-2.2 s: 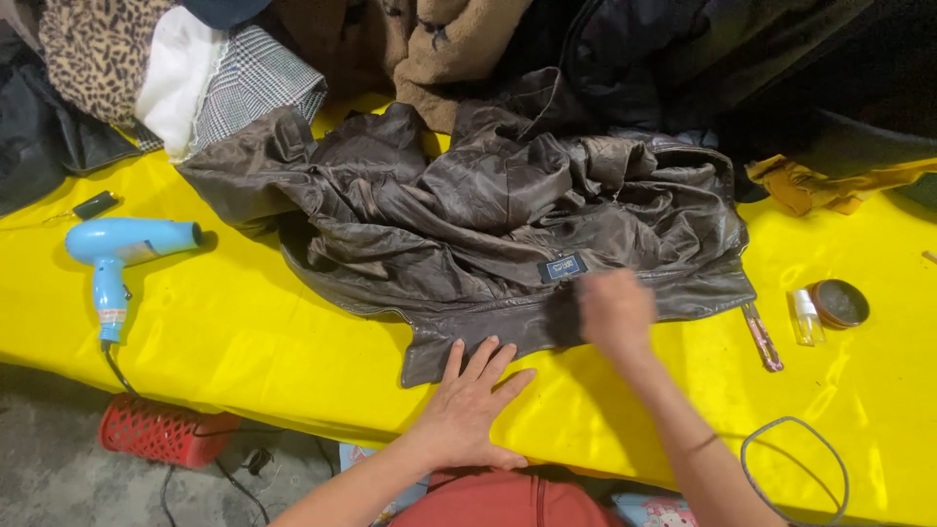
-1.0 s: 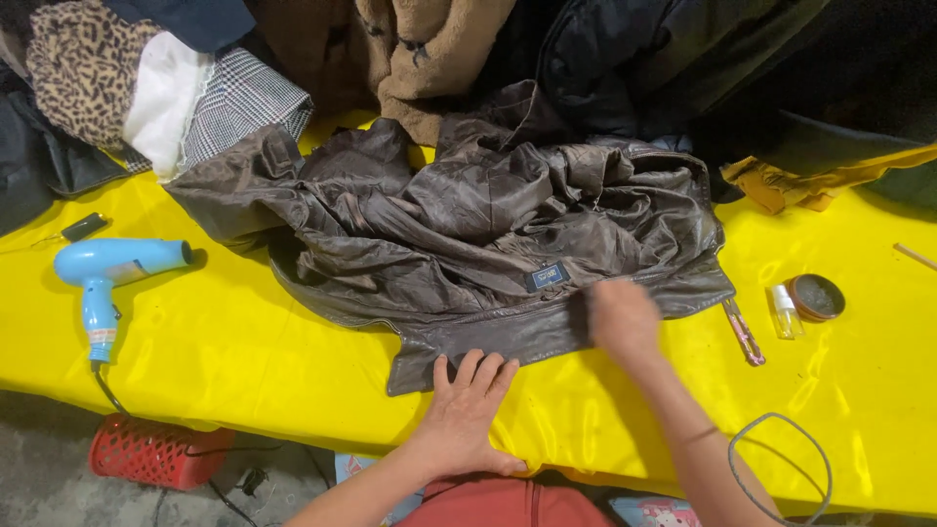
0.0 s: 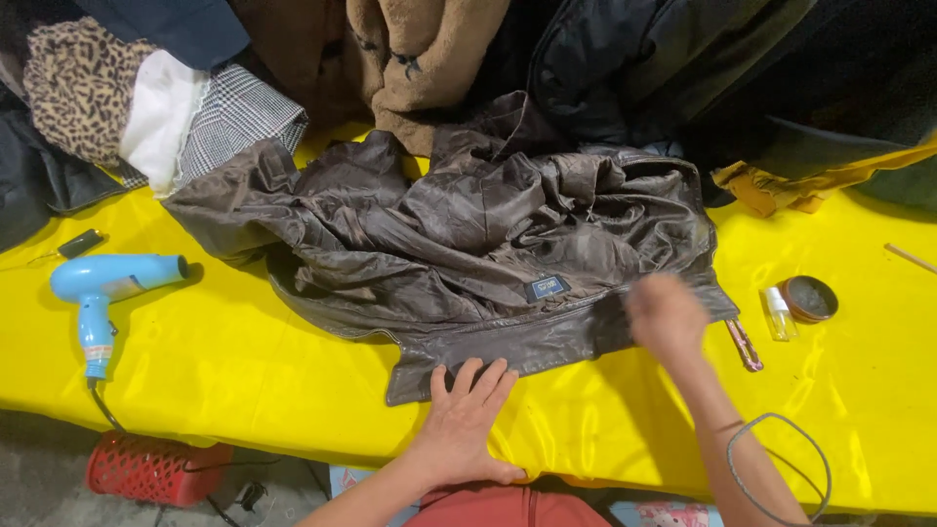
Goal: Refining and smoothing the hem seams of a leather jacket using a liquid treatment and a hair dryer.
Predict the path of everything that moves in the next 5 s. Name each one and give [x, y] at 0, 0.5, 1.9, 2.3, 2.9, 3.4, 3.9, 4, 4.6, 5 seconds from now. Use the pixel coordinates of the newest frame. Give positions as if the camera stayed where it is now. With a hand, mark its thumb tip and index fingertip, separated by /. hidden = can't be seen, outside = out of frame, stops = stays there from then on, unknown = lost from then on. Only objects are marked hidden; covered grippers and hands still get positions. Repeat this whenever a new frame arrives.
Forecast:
small stained rubbing cloth: [645, 292] [673, 294] [621, 286] [628, 275] [638, 257] [529, 314] [468, 341] hidden hidden hidden
left hand: [523, 480]/[511, 377] [523, 480]/[512, 377] [526, 480]/[515, 376] [526, 480]/[518, 382] [480, 410]/[464, 347] [470, 388]/[458, 358] [458, 391]/[459, 381] [458, 393]/[459, 384] [460, 398]/[445, 382] [443, 386]/[437, 366]
right hand: [645, 294]/[647, 297] [682, 298]/[688, 303] [638, 287]/[644, 293] [684, 266]/[686, 282] [641, 265]/[647, 256] [533, 321]/[533, 316] [481, 345]/[481, 337] [499, 329]/[504, 322] [489, 320]/[495, 319] [515, 366]/[522, 368]

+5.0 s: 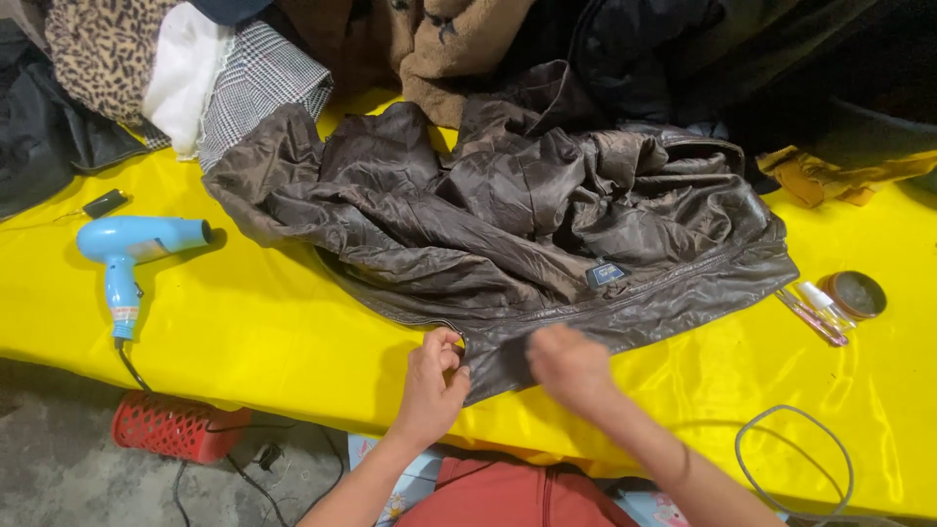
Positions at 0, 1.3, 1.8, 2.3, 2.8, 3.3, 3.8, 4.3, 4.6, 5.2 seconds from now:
small stained rubbing cloth: hidden [474, 333] [544, 323] [644, 300] [719, 267] [748, 258] [752, 274] [757, 289] [821, 329] [834, 347]
left hand: [464, 367]/[458, 346] [470, 376]/[462, 327] [468, 380]/[474, 332] [467, 380]/[475, 342] [466, 382]/[475, 344] [465, 382]/[473, 346] [473, 381]/[475, 350] [471, 383]/[480, 357] [471, 384]/[484, 359] [476, 369]/[483, 345]
right hand: [537, 351]/[544, 353] [492, 339]/[494, 333] [552, 327]/[558, 327] [639, 308]/[653, 316] [708, 275]/[724, 275] [742, 264]/[759, 257] [729, 276]/[745, 276] [754, 293]/[762, 286] [811, 333]/[804, 320] [791, 304]/[821, 301]

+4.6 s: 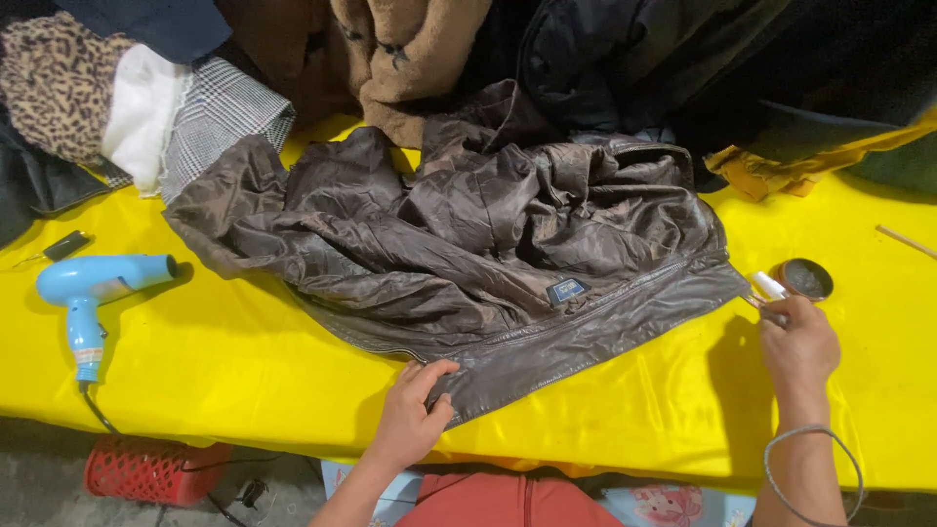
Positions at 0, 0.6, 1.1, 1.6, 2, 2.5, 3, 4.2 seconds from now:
small clear spray bottle: [770, 287] [772, 293] [726, 255] [492, 367] [556, 305] [540, 340] [578, 328] [772, 259]
small stained rubbing cloth: [775, 318] [783, 334] [793, 352] stops
left hand: [446, 398]/[458, 373] [449, 383]/[456, 359] [438, 368]/[433, 329] [453, 376]/[444, 328] [451, 380]/[448, 339] [451, 380]/[450, 354] [448, 366]/[453, 360] [444, 368]/[446, 329]
right hand: [769, 322]/[763, 310] [750, 295]/[777, 291] [719, 274]/[731, 251] [498, 373]/[475, 341] [552, 321]/[547, 290] [547, 335]/[533, 309] [581, 337]/[566, 310] [749, 259]/[768, 234]

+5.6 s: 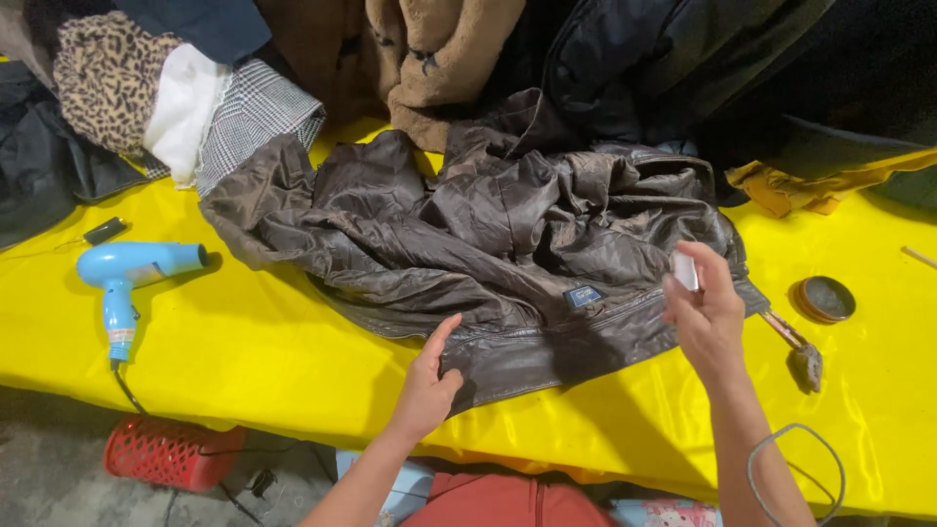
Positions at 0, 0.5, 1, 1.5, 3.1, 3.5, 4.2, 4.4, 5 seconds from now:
blue hair dryer: [126, 269] [126, 269] [126, 269] [126, 269] [126, 269] [126, 269] [132, 270] [140, 276] [268, 251]
small clear spray bottle: [685, 272] [603, 287] [537, 318] [529, 342] [798, 306] [805, 309] [809, 319] stops
left hand: [457, 370]/[462, 316] [497, 319]/[514, 293] [506, 299]/[517, 273] [509, 298]/[518, 277] unknown
right hand: [663, 283]/[670, 251] [595, 298]/[594, 261] [527, 325]/[522, 295] [525, 348]/[506, 325] [787, 306]/[798, 304] [762, 318]/[763, 317] [540, 369]/[534, 323] [550, 353]/[547, 310] [509, 396]/[496, 355]

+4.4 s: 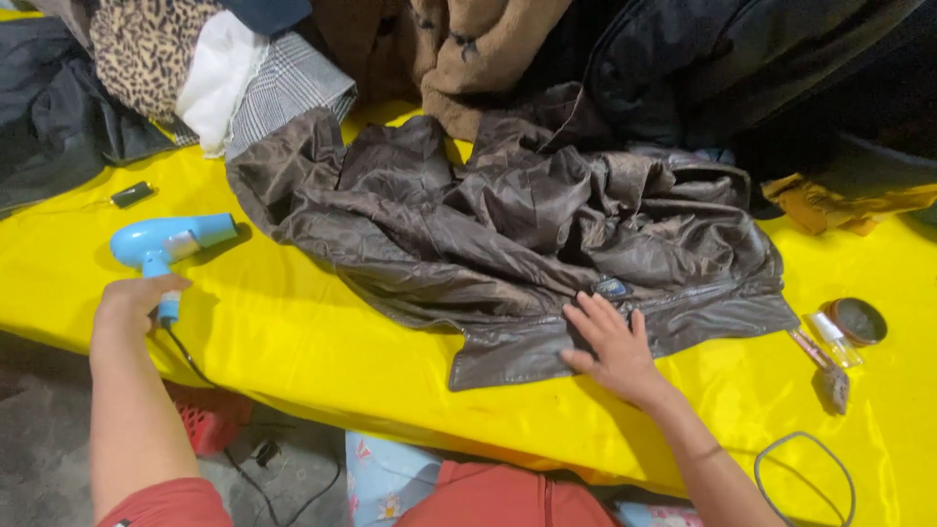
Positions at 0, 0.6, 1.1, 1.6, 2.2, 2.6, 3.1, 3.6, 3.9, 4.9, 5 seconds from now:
blue hair dryer: [162, 244] [299, 230] [469, 303] [551, 303] [546, 311] [486, 286] [599, 302] [475, 316] [523, 310] [119, 219] [132, 231]
left hand: [186, 281]/[148, 301] [301, 302]/[291, 266] [442, 367]/[425, 327] [518, 362]/[511, 322] [509, 370]/[495, 346] [459, 351]/[447, 319] [555, 368]/[548, 331] [446, 377]/[438, 346] [488, 374]/[481, 333] [133, 247]/[116, 255] [139, 254]/[124, 265]
right hand: [565, 354]/[565, 310] [522, 392]/[512, 351] [518, 393]/[513, 354] [674, 327]/[691, 293] [704, 305]/[739, 284] [579, 353]/[605, 320] [657, 336]/[668, 299] [692, 309]/[725, 288] [532, 382]/[549, 330] [561, 379]/[555, 344] [561, 379]/[556, 344]

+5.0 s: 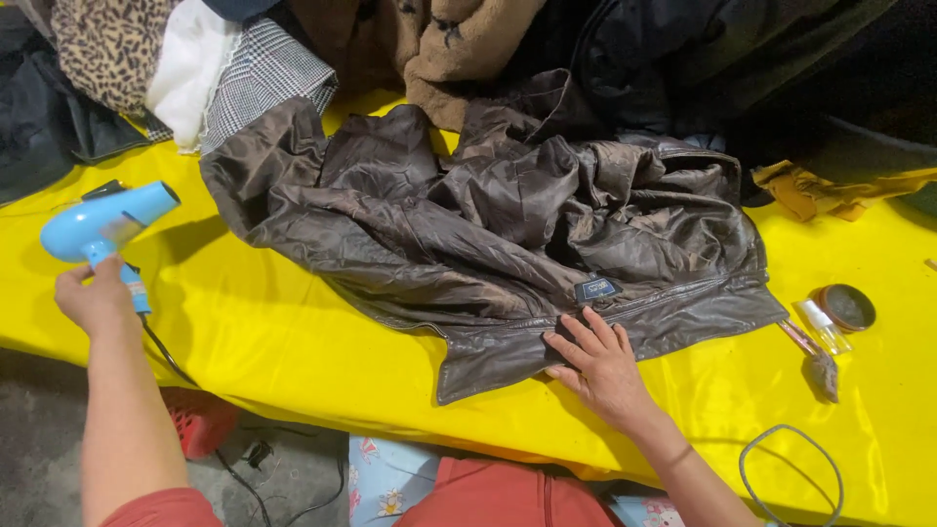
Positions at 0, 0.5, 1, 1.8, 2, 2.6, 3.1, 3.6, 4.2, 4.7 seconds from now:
dark brown leather jacket: [502, 240] [502, 240] [502, 240] [499, 218] [501, 217] [497, 219] [503, 246] [476, 257] [482, 255] [484, 255]
blue hair dryer: [101, 230] [142, 234] stops
left hand: [111, 254]/[96, 265] [145, 258]/[130, 269] [405, 370]/[446, 340] [449, 267]/[439, 270] [450, 268]/[443, 270] [449, 288]/[451, 288] [430, 304]/[457, 292] [407, 200]/[396, 203] [424, 231]/[418, 241] [433, 249]/[441, 241]
right hand: [551, 372]/[545, 336] [602, 344]/[609, 309] [718, 345]/[694, 292] [691, 268]/[717, 276] [681, 263]/[709, 238] [649, 289]/[692, 241] [779, 287]/[772, 261] [725, 249]/[732, 253] [593, 278]/[620, 236] [528, 271]/[538, 224]

